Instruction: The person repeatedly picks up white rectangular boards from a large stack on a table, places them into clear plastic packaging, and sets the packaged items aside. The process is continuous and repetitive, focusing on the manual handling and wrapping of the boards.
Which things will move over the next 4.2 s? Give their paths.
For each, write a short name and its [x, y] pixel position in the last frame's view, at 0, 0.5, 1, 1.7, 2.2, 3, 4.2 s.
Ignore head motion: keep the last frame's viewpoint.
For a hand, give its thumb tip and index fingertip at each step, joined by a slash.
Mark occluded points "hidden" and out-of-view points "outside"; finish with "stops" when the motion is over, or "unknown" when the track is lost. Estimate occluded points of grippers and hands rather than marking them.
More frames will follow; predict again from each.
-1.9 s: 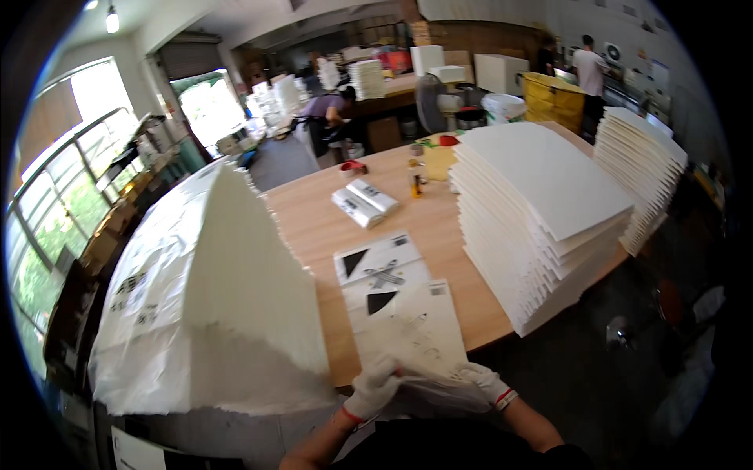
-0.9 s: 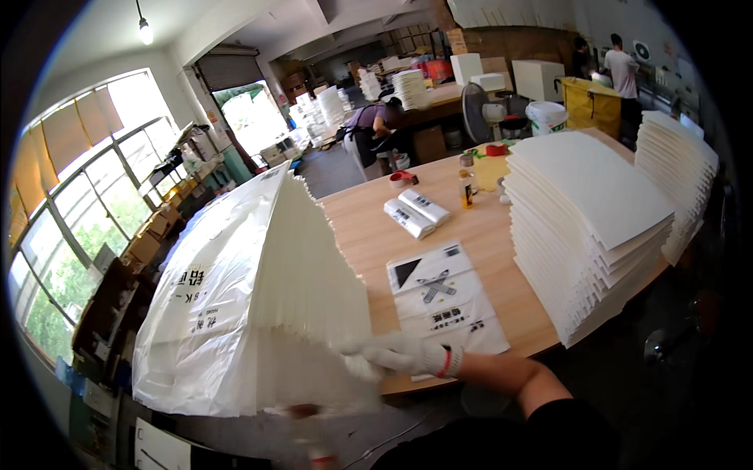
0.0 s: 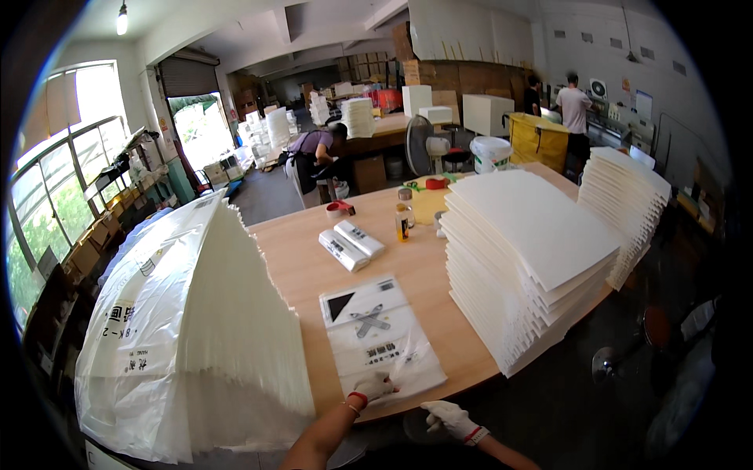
white rectangular board: [535, 221] [535, 221] [535, 221] [537, 212] [505, 322] [433, 386] [405, 396]
left hand: [395, 385]/[386, 385] [367, 351]/[368, 353] [394, 338]/[389, 331] [465, 371]/[468, 349] [439, 381]/[454, 331] [401, 364]/[395, 350] [361, 393]/[355, 384]
right hand: [433, 406]/[425, 407] [414, 377]/[422, 376] [388, 375]/[388, 369] [559, 248]/[565, 228] [588, 329]/[581, 322] [463, 414]/[461, 405] [437, 380]/[445, 360]

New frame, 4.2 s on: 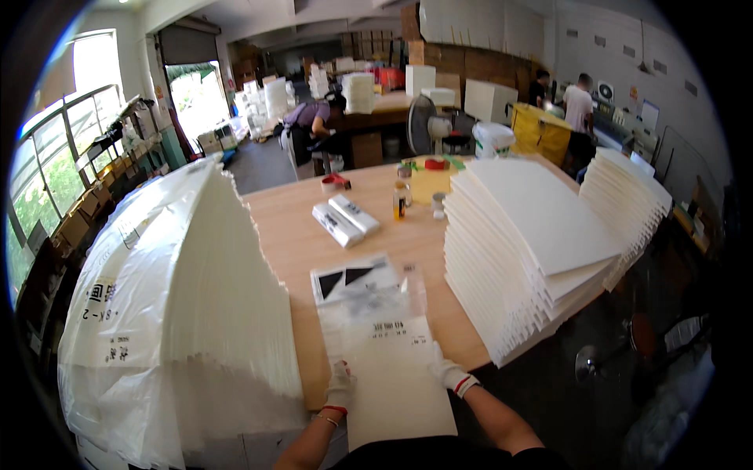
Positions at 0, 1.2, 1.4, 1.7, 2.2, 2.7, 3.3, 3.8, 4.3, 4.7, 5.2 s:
clear printed plastic bag: [379, 327] [394, 361] [375, 329] [149, 279] [118, 282] stops
white rectangular board: [394, 378] [393, 358] [372, 319] [145, 234] [124, 263] stops
clear printed plastic bag: [353, 275] [353, 275] [353, 275] [353, 275] [353, 275] [353, 275] [370, 324] [365, 321] [369, 321] [381, 336] [365, 342]
white rectangular board: [545, 211] [545, 211] [545, 211] [545, 211] [545, 211] [545, 211] [545, 211] [545, 211] [545, 211] [545, 211] [557, 270]
left hand: [351, 374]/[345, 364] [381, 406]/[380, 406] [398, 447]/[390, 437] unknown
right hand: [428, 364]/[437, 344] [443, 396]/[436, 390] [415, 377]/[406, 367] [282, 278]/[250, 248] [288, 415]/[251, 395] [436, 397]/[426, 392] [412, 380]/[405, 378] [406, 350]/[411, 342] [379, 366]/[378, 357] [549, 268]/[562, 232] [520, 372]/[516, 355]

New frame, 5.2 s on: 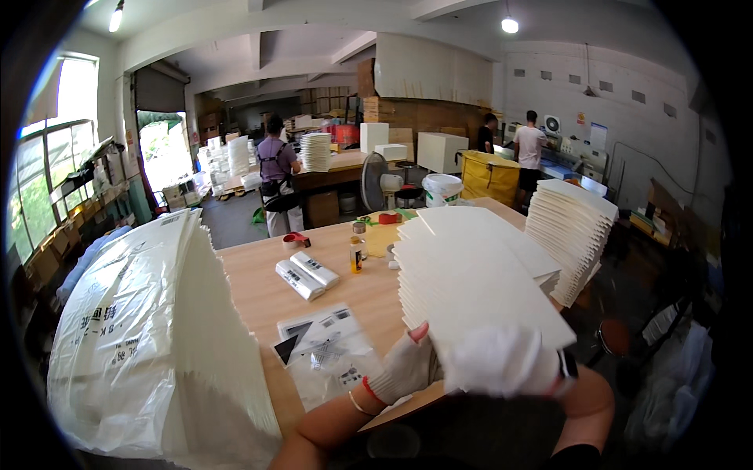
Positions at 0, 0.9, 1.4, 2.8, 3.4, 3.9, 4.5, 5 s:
clear printed plastic bag: [333, 358] [332, 361] [339, 366] [363, 397] [333, 356] [121, 317] [125, 303] [125, 303]
white rectangular board: [488, 288] [462, 352] [382, 397] [363, 394] [327, 345] [125, 293] [132, 289] [132, 289]
clear printed plastic bag: hidden hidden [316, 327] [316, 327] [316, 327] [316, 327] [316, 327] [341, 369]
left hand: [443, 338]/[461, 326] [393, 401]/[389, 373] [395, 397]/[392, 381] [334, 464]/[335, 464] [360, 451]/[359, 439] unknown
right hand: [468, 370]/[461, 356] [441, 400]/[449, 385] [397, 402]/[408, 391] [432, 436]/[428, 422] [377, 398]/[368, 394] [162, 326]/[151, 328] [370, 420]/[358, 421] [411, 430]/[403, 429]

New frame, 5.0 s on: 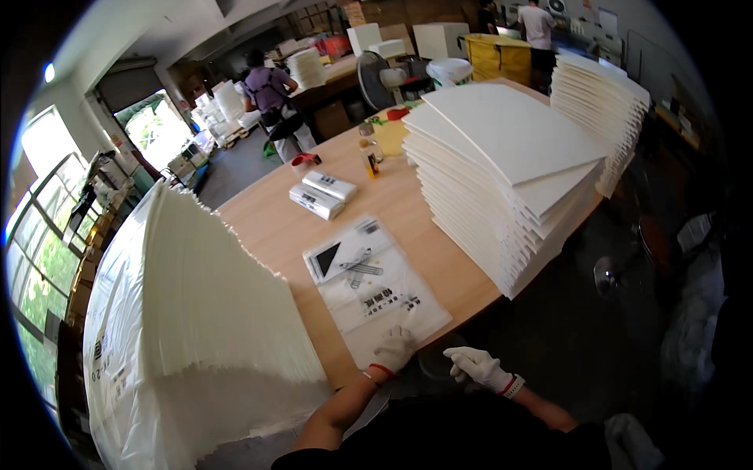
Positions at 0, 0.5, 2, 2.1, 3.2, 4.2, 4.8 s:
clear printed plastic bag: [374, 291] [373, 287] [370, 285] [371, 284] [358, 312] [370, 290] [376, 278]
white rectangular board: [514, 132] [514, 132] [514, 132] [514, 132] [495, 231] [425, 321] [411, 328]
left hand: [407, 342]/[404, 337] [400, 339]/[398, 339] [379, 292]/[369, 271] [378, 293]/[367, 271] [445, 347]/[444, 293] [436, 317]/[437, 300] [358, 320]/[350, 315]
right hand: [457, 356]/[448, 354] [431, 365]/[424, 363] [423, 319]/[411, 309] [443, 310]/[429, 299] [542, 290]/[532, 274] [445, 319]/[448, 308] [439, 292]/[443, 283]

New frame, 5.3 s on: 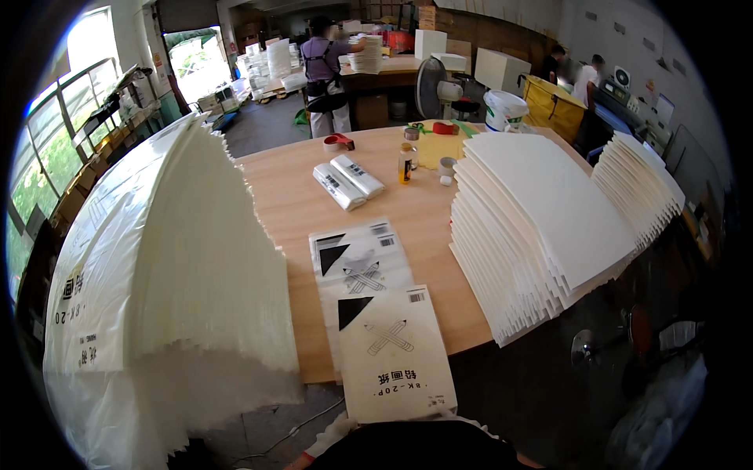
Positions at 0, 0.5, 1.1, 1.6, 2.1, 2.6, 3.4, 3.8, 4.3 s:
clear printed plastic bag: [394, 355] [391, 337] [227, 309] [97, 279] [96, 255] stops
white rectangular board: [394, 355] [392, 333] [218, 259] [100, 242] [105, 233] stops
clear printed plastic bag: [359, 264] [359, 264] [359, 264] [359, 264] [370, 306] [375, 295] [379, 293] [385, 302] [386, 322]
white rectangular board: [551, 197] [551, 197] [551, 197] [551, 197] [551, 197] [551, 197] [551, 197] [551, 197] [561, 267]
left hand: [354, 411]/[354, 407] [352, 396]/[355, 394] outside [93, 424]/[90, 407] [383, 375]/[385, 370] [382, 343]/[381, 346] [387, 296]/[381, 285] [394, 312]/[391, 292] [512, 329]/[529, 310]
right hand: [442, 402]/[442, 389] [455, 393]/[451, 383] [372, 306]/[348, 283] [114, 286]/[118, 280] [439, 329]/[419, 329] [394, 347]/[394, 348] [372, 342]/[375, 323] [561, 293]/[582, 254] [544, 352]/[549, 334]

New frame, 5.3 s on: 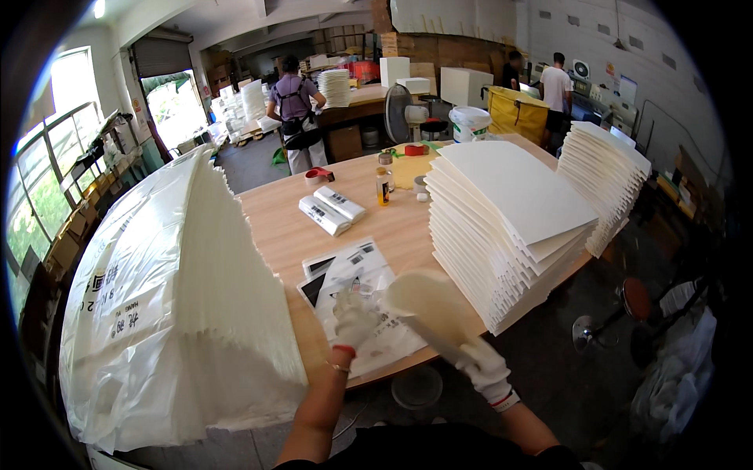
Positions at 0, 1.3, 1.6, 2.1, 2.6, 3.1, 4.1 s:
clear printed plastic bag: [359, 303] [395, 353] [395, 348] [392, 335] [143, 243] [119, 272] [119, 272]
white rectangular board: [438, 320] [395, 356] [394, 345] [390, 331] [137, 197] [124, 251] [124, 251]
clear printed plastic bag: hidden [350, 280] [350, 280] [350, 280] [350, 280] [350, 280] [369, 303]
left hand: [379, 316]/[363, 294] [362, 407]/[360, 404] [364, 409]/[367, 404] [377, 367]/[375, 367] unknown
right hand: [463, 361]/[464, 344] [442, 397]/[438, 386] [444, 395]/[438, 383] [437, 362]/[428, 360] [273, 232]/[242, 205] [232, 423]/[204, 394] [401, 347]/[400, 355]

